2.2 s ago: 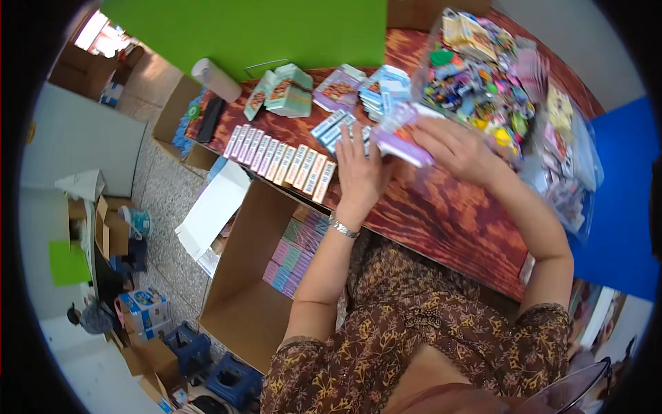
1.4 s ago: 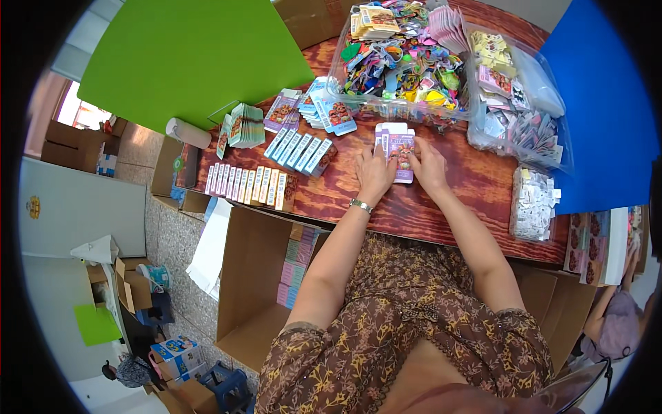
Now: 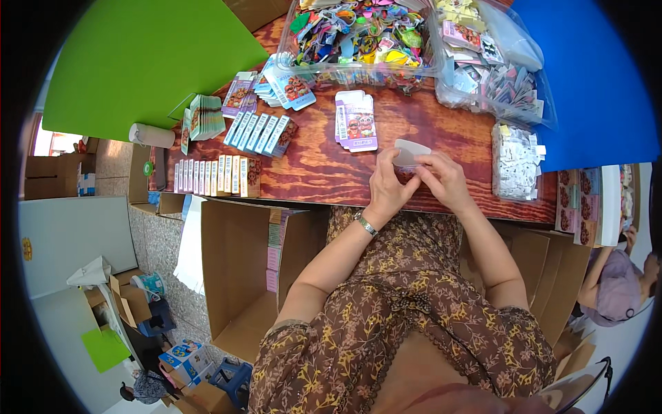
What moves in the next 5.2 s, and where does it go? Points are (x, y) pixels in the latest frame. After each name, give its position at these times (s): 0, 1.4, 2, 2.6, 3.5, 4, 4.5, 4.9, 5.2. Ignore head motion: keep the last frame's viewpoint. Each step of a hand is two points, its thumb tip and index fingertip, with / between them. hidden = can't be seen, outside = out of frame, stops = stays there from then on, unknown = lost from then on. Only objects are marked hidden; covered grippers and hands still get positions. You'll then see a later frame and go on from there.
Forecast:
small purple carton: (409, 158) (413, 162) (415, 163) (413, 159) (452, 145) stops
small purple carton: hidden hidden hidden hidden (355, 118) (391, 156) (398, 162) (406, 166) (402, 171)
left hand: (418, 173)/(396, 149) (419, 174)/(406, 144) (422, 175)/(409, 142) (419, 174)/(409, 141) (370, 128)/(331, 100) (403, 174)/(380, 145) (410, 180)/(387, 151) (411, 185)/(396, 155) (414, 186)/(393, 153)
right hand: (422, 168)/(421, 151) (427, 169)/(423, 152) (433, 166)/(427, 156) (431, 172)/(426, 161) (421, 152)/(419, 126) (403, 172)/(403, 150) (410, 177)/(413, 165) (422, 164)/(419, 155) (413, 159)/(405, 155)

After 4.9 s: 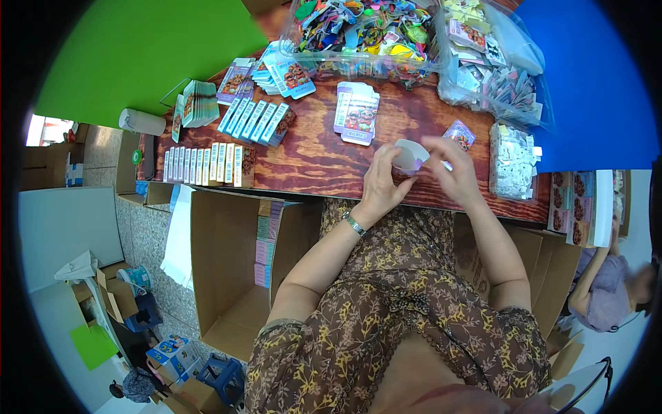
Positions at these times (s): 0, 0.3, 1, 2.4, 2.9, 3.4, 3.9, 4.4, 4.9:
small purple carton: (409, 160) (404, 165) (403, 161) (477, 150) stops
small purple carton: hidden hidden hidden (358, 108) (389, 154) (397, 163) (390, 163) (396, 163) (394, 158)
left hand: (410, 179)/(398, 148) (413, 181)/(395, 146) (409, 175)/(394, 139) (373, 125)/(337, 94) (401, 174)/(378, 137) (405, 182)/(392, 150) (400, 178)/(373, 138) (401, 177)/(390, 143) (401, 176)/(388, 143)
right hand: (424, 159)/(422, 149) (415, 153)/(407, 149) (416, 166)/(409, 151) (428, 141)/(431, 116) (401, 164)/(399, 151) (409, 153)/(402, 149) (407, 163)/(401, 153) (411, 167)/(404, 154) (410, 171)/(408, 160)

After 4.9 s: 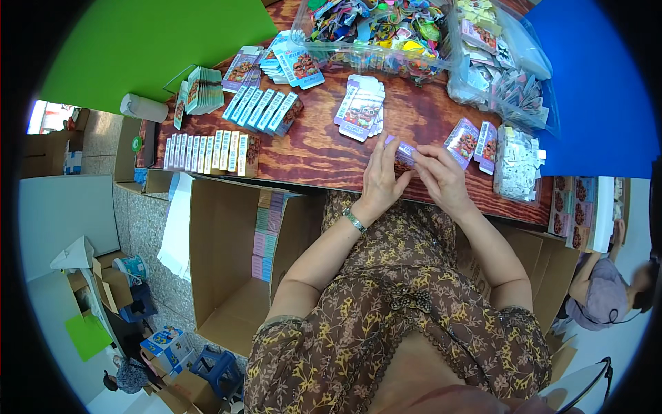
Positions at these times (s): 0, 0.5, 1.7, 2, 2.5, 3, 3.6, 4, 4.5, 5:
small purple carton: (403, 153) (463, 137) stops
small purple carton: hidden hidden (401, 153) (400, 160) (397, 161) (401, 158) (404, 157) (402, 155) (406, 155) (479, 133)
left hand: (408, 171)/(397, 138) (385, 120)/(354, 91) (408, 173)/(393, 145) (409, 175)/(394, 145) (406, 174)/(391, 136) (408, 171)/(393, 137) (407, 175)/(402, 142) (407, 175)/(399, 140) (408, 169)/(397, 133) (384, 117)/(353, 85)
right hand: (418, 167)/(417, 155) (481, 123)/(483, 112) (419, 159)/(418, 151) (410, 151)/(406, 147) (409, 159)/(401, 150) (418, 159)/(416, 150) (421, 163)/(421, 157) (413, 167)/(415, 159) (414, 164)/(415, 155) (489, 125)/(494, 112)

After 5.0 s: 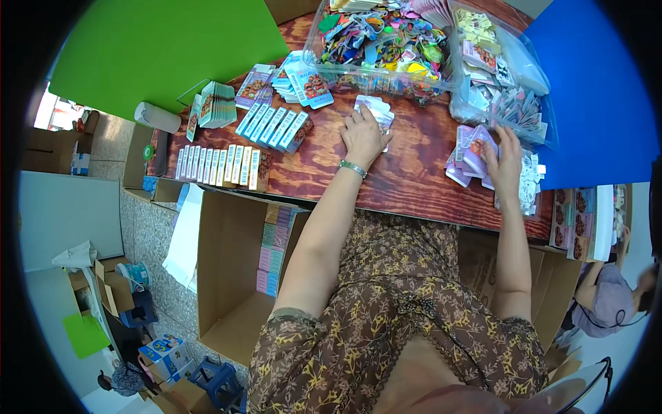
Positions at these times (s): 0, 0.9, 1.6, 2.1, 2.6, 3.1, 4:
small purple carton: hidden (404, 172) (405, 180) (408, 174) (408, 172) (464, 143) (448, 129)
left hand: (390, 136)/(361, 105) (411, 189)/(395, 161) (413, 195)/(392, 156) (412, 189)/(398, 155) (409, 189)/(398, 156) (394, 136)/(361, 106) (407, 185)/(387, 155)
right hand: (489, 142)/(494, 129) (418, 182)/(417, 173) (416, 175)/(412, 167) (422, 182)/(417, 170) (419, 187)/(417, 176) (481, 139)/(485, 123) (408, 179)/(411, 164)

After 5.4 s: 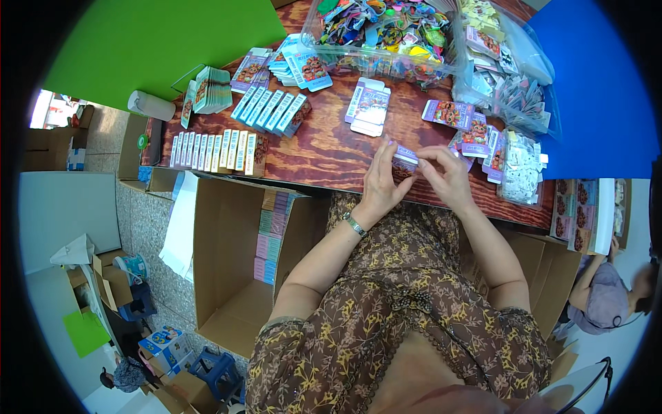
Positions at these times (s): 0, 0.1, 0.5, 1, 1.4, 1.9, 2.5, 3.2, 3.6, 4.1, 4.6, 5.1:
stack of flat purple cartons: (367, 107) (367, 107) (367, 107) (371, 100) (363, 105) (267, 54) (258, 66) stops
small purple carton: (404, 160) (404, 160) (403, 158) (418, 152) (412, 158) (414, 156) (402, 124) (415, 154) (425, 139) (436, 146) (434, 149) (429, 149)
light blue card: hidden hidden hidden hidden hidden hidden hidden hidden (491, 88) (464, 140) (460, 146) (460, 148)
left hand: (410, 177)/(392, 141) (410, 177)/(392, 142) (407, 177)/(396, 143) (388, 124)/(359, 98) (373, 117)/(365, 102) (258, 66)/(251, 63) (394, 161)/(366, 108) (416, 166)/(411, 132) (423, 159)/(411, 117) (433, 162)/(428, 122) (428, 163)/(428, 125) (426, 162)/(423, 122)
right hand: (421, 162)/(418, 154) (420, 165)/(417, 156) (413, 173)/(415, 163) (437, 150)/(439, 138) (433, 156)/(432, 146) (436, 155)/(435, 144) (429, 138)/(432, 118) (477, 73)/(477, 65) (497, 99)/(500, 75) (473, 149)/(481, 131) (473, 158)/(476, 140) (470, 160)/(476, 141)

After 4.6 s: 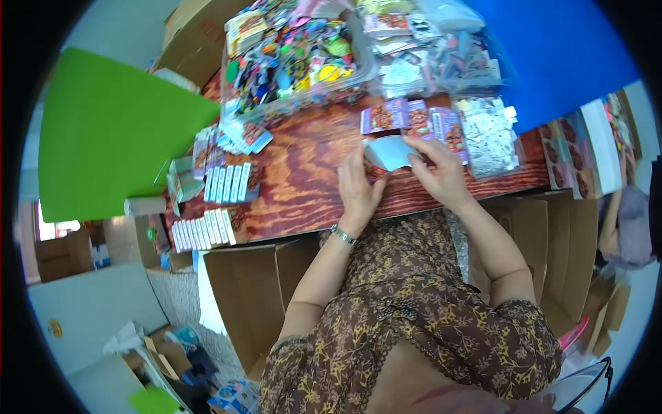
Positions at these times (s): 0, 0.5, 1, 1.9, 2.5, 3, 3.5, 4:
small purple carton: (378, 161) (372, 165) (375, 163) (374, 172) (372, 173) (372, 175) stops
light blue card: (392, 152) (394, 153) (377, 161) (373, 170) (372, 171) (372, 173) stops
left hand: (381, 176)/(358, 144) (379, 175)/(351, 144) (380, 178)/(354, 146) (380, 188)/(355, 155) (379, 188)/(352, 155) (377, 190)/(353, 157) stops
right hand: (412, 158)/(405, 139) (411, 160)/(407, 139) (412, 167)/(409, 154) (486, 128)/(489, 123) (500, 125)/(503, 120) (506, 128)/(507, 118) (503, 122)/(506, 119) (461, 107)/(466, 102)

